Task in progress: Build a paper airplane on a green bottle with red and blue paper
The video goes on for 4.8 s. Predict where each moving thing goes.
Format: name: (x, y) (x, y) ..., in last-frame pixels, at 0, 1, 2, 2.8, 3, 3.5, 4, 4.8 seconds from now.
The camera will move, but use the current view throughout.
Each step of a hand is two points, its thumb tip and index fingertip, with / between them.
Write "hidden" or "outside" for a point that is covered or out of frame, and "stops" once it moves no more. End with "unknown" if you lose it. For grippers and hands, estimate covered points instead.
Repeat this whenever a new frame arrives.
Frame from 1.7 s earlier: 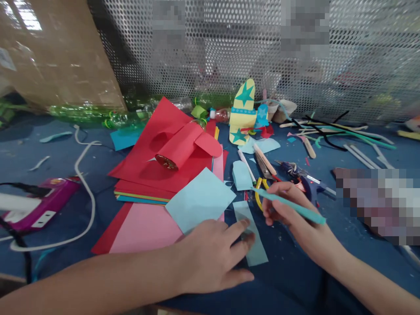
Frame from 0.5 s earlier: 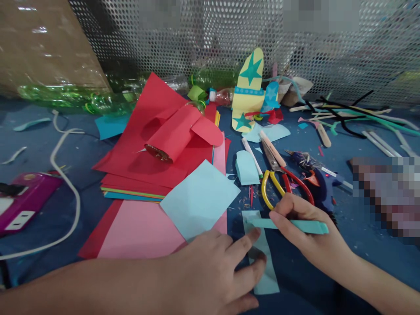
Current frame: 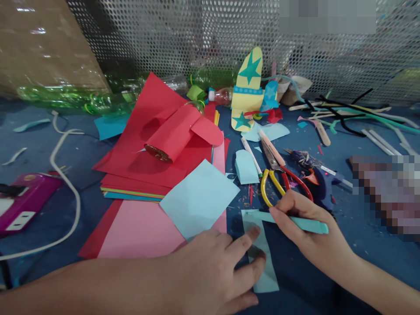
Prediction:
teal pen: (291, 222) hidden hidden (307, 184) (269, 159) (250, 137) stops
white marker with green end: (251, 156) (251, 156) (251, 156) (251, 156) (251, 156) (248, 158) (267, 144) (301, 307)
small rounded light blue paper piece: (247, 167) (247, 167) (247, 167) (247, 167) (247, 167) (247, 167) (249, 160) (255, 168)
left hand: (256, 303)/(263, 259) (222, 227)/(238, 224) (232, 216)/(236, 208) (235, 220)/(244, 214) (242, 234)/(246, 238) (242, 240)/(245, 242) (238, 231)/(248, 215) (255, 265)/(250, 256)
right hand: (271, 207)/(289, 224) (303, 216)/(303, 222) (277, 227)/(279, 222) (278, 179)/(269, 167) (258, 170)/(252, 158) (243, 153)/(244, 144) (265, 142)/(261, 140) (252, 262)/(263, 262)

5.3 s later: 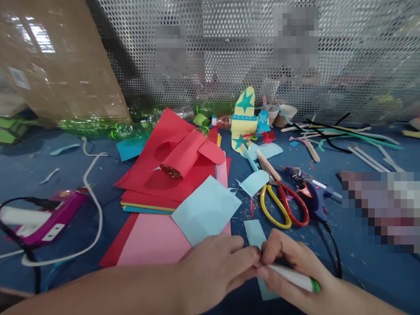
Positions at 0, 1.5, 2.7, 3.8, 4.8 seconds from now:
white marker with green end: (291, 277) (278, 229) (291, 225) (280, 228) (291, 220)
left hand: (260, 274)/(254, 270) (263, 293)/(265, 260) (262, 292)/(265, 260) stops
right hand: (261, 271)/(269, 275) (262, 226)/(278, 237) (274, 218)/(293, 231) (261, 225)/(278, 236) (277, 216)/(295, 227)

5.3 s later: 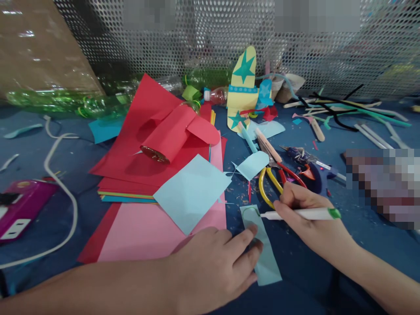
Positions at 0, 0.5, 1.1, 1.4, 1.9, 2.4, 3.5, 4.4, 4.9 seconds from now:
white marker with green end: (301, 214) (316, 205) hidden (298, 257) (278, 263) (266, 197) (232, 174) stops
scissors with yellow and red handles: (276, 174) (276, 174) (276, 174) (276, 174) (276, 174) (276, 174) (298, 160) (335, 206) (312, 227)
long light blue paper strip: (261, 245) (261, 245) (261, 245) (261, 245) (261, 245) (261, 245) (256, 241) (246, 215) (239, 217)
left hand: (257, 278)/(261, 246) (255, 273)/(261, 246) (216, 222)/(235, 209) (224, 231)/(240, 211) (224, 248)/(251, 226) (231, 225)/(241, 219) (253, 247)/(251, 207) (251, 230)/(242, 195) (246, 203)/(235, 212)
right hand: (276, 202)/(295, 215) (285, 184)/(301, 202) (294, 211)/(299, 215) (270, 237)/(278, 239) (252, 250)/(260, 252) (257, 209)/(252, 190) (293, 187)/(289, 172) (412, 227)/(296, 230) unknown

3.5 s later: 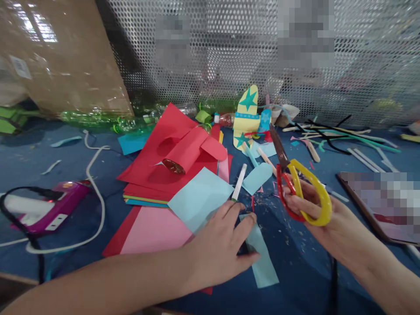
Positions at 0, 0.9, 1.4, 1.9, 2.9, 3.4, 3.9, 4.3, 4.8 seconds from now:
scissors with yellow and red handles: (293, 175) (316, 208) (301, 225) (286, 242) (287, 244) (287, 245) (286, 244) stops
long light blue paper strip: (260, 251) (251, 223) (244, 223) (260, 246) (259, 244) (265, 246) (264, 243) (262, 243) (258, 241)
left hand: (257, 253)/(254, 216) (255, 232)/(248, 203) (250, 206)/(241, 216) (265, 216)/(250, 246) (262, 217)/(248, 252) (269, 217)/(258, 257) (268, 215)/(260, 253) (268, 217)/(255, 254) (262, 213)/(251, 248)
right hand: (289, 197)/(286, 185) (355, 217)/(290, 229) unknown

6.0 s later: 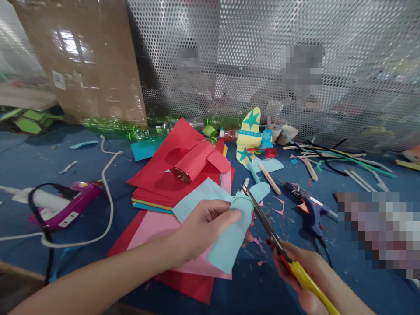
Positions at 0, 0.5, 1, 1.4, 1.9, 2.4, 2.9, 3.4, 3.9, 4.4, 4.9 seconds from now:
scissors with yellow and red handles: (282, 251) (281, 251) (282, 252) (283, 252) (284, 248) (289, 235) (287, 236) (285, 240) (280, 245) stops
long light blue paper strip: (231, 234) (231, 234) (227, 224) (224, 218) (220, 216) (234, 197) (231, 197) (228, 200) (221, 215) stops
left hand: (249, 211)/(248, 230) (247, 212)/(247, 234) (241, 207)/(244, 221) (239, 200)/(239, 217) (237, 203)/(239, 205) (208, 173)/(237, 185) (236, 201)/(235, 209) (223, 187)/(231, 197) (236, 205)/(234, 206) (235, 207)/(234, 209) (234, 203)/(233, 207)
right hand: (297, 293)/(284, 283) (303, 297)/(284, 280) (304, 302)/(289, 281) (296, 289)/(285, 276) (293, 276)/(289, 272) (305, 258)/(286, 261) (302, 258)/(286, 261) (302, 266)/(288, 264) (292, 276)/(282, 267) (292, 282)/(282, 267) (293, 283)/(283, 269)

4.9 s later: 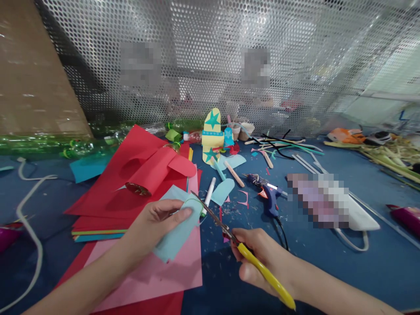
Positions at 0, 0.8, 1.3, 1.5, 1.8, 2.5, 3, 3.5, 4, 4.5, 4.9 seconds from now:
scissors with yellow and red handles: (238, 243) (237, 249) (238, 251) (237, 250) (237, 250) (242, 250) (245, 239) (241, 244) (237, 251) (238, 252) (240, 253)
long light blue paper strip: (179, 227) (182, 235) (183, 239) (185, 238) (185, 239) (182, 239) (178, 222) (181, 222) (178, 225) (174, 225) (172, 221)
left hand: (194, 211)/(194, 215) (197, 218)/(196, 227) (197, 224)/(194, 233) (198, 223)/(196, 234) (197, 223)/(196, 233) (194, 224)/(197, 231) (160, 184)/(194, 209) (202, 232)/(209, 226) (197, 220)/(207, 231) (197, 219)/(203, 234) (194, 220)/(194, 237)
right hand: (242, 277)/(245, 263) (254, 281)/(231, 267) (250, 279)/(229, 270) (249, 280)/(229, 270) (251, 280)/(236, 271) (246, 285)/(239, 272) (257, 252)/(246, 266) unknown

